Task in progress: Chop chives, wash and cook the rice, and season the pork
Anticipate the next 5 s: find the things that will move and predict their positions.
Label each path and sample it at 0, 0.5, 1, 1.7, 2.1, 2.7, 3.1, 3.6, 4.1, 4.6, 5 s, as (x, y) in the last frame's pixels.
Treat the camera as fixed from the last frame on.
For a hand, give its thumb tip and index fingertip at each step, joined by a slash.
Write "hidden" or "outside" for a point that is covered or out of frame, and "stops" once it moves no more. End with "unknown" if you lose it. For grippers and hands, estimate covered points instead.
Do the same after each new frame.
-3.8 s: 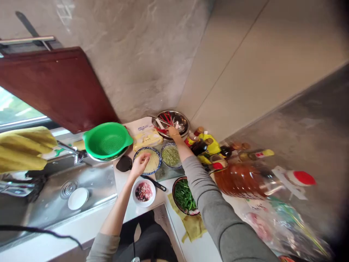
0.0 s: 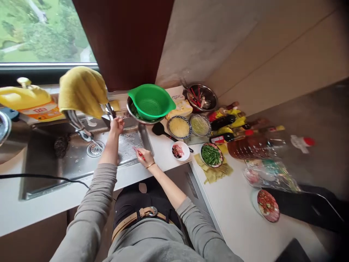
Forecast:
pair of red chopsticks: (140, 154) (146, 152) (177, 164) (195, 162) (201, 160) (203, 158) (205, 156) (195, 151) (164, 154) (143, 152) (138, 153)
white bowl of pork: (181, 151) (181, 151) (181, 151) (181, 151) (181, 151) (181, 150) (181, 150) (169, 144) (141, 151) (124, 154) (123, 153)
left hand: (120, 117)/(120, 118) (130, 150)/(128, 152) (156, 148)/(155, 145) (178, 155)/(172, 147) (177, 155)/(172, 147) (177, 155)/(172, 147) (179, 154)/(174, 148) (166, 151)/(161, 146) (140, 160)/(134, 155) (123, 161)/(117, 159) (122, 160)/(116, 158)
right hand: (137, 152)/(134, 154) (143, 150)/(140, 151) (182, 161)/(177, 161) (198, 161)/(193, 160) (203, 157)/(197, 156) unknown

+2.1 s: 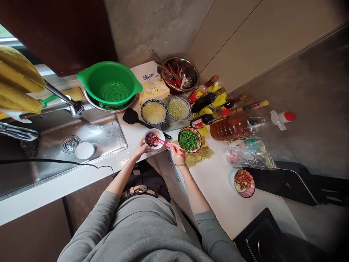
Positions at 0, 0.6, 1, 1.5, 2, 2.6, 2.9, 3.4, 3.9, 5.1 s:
pair of red chopsticks: (171, 148) (172, 145) (173, 144) (159, 140) (121, 146) (97, 147) (91, 149) (89, 150) (93, 151) (95, 152)
white bowl of pork: (155, 139) (155, 139) (154, 139) (138, 134) (106, 145) (87, 150) (86, 149) (87, 150) (89, 150) (94, 149)
left hand: (150, 144)/(147, 136) (150, 144)/(147, 136) (151, 143)/(149, 137) (135, 142)/(131, 136) (104, 154)/(100, 150) (86, 158)/(82, 156) (85, 156)/(81, 155) (84, 157)/(81, 154) (85, 157)/(83, 154) (91, 155)/(88, 152)

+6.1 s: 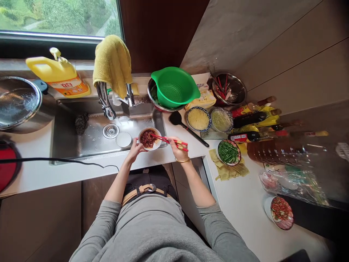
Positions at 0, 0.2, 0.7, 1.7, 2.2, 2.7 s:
pair of red chopsticks: (172, 142) (169, 142) (163, 139) (241, 164) (238, 155) (228, 153)
white bowl of pork: (150, 138) (149, 138) (145, 139) (210, 140) (211, 139) (212, 137)
left hand: (145, 144)/(140, 140) (144, 144)/(139, 141) (140, 144)/(136, 141) (206, 144)/(202, 138) unknown
right hand: (169, 139)/(164, 140) (167, 139)/(162, 140) (163, 137)/(157, 140) (245, 161)/(235, 159) (239, 153)/(231, 149) (226, 155)/(221, 150)

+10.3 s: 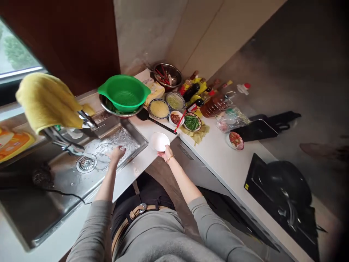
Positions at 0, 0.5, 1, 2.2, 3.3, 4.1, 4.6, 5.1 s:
empty small white bowl: (160, 142) (213, 130) hidden (213, 124) stops
yellow-green dishcloth: (198, 135) (198, 135) (201, 133) (202, 137) (148, 128) (149, 134) (93, 166) (73, 174)
black spatula: (155, 122) (155, 122) (155, 122) (155, 122) (155, 122) (157, 126) (110, 153) (84, 158)
left hand: (125, 148)/(123, 148) (185, 138)/(185, 139) (200, 142)/(199, 140) (192, 144)/(191, 144) (144, 136)/(144, 132) (149, 136)/(149, 133) (83, 166)/(85, 163) (65, 175)/(65, 171)
right hand: (164, 144)/(163, 144) (214, 134)/(213, 132) unknown

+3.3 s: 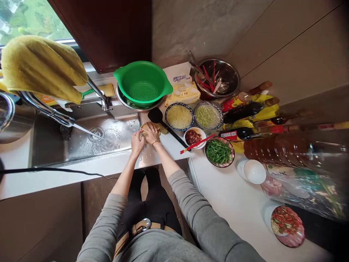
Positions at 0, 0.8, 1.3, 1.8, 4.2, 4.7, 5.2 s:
yellow-green dishcloth: (153, 130) (149, 137) (86, 138) (70, 137) (104, 132) (90, 131) hidden
black spatula: (168, 128) (164, 132) (102, 135) (86, 128) (153, 98) stops
left hand: (142, 137)/(145, 132) (149, 139)/(151, 136) (79, 135)/(82, 133) (65, 134)/(67, 131) (95, 128)/(102, 125) (83, 126)/(85, 127) (109, 131)/(108, 131)
right hand: (145, 136)/(142, 130) (166, 141)/(166, 139) (100, 137)/(100, 137) (88, 131)/(91, 132) (103, 125)/(104, 128) unknown

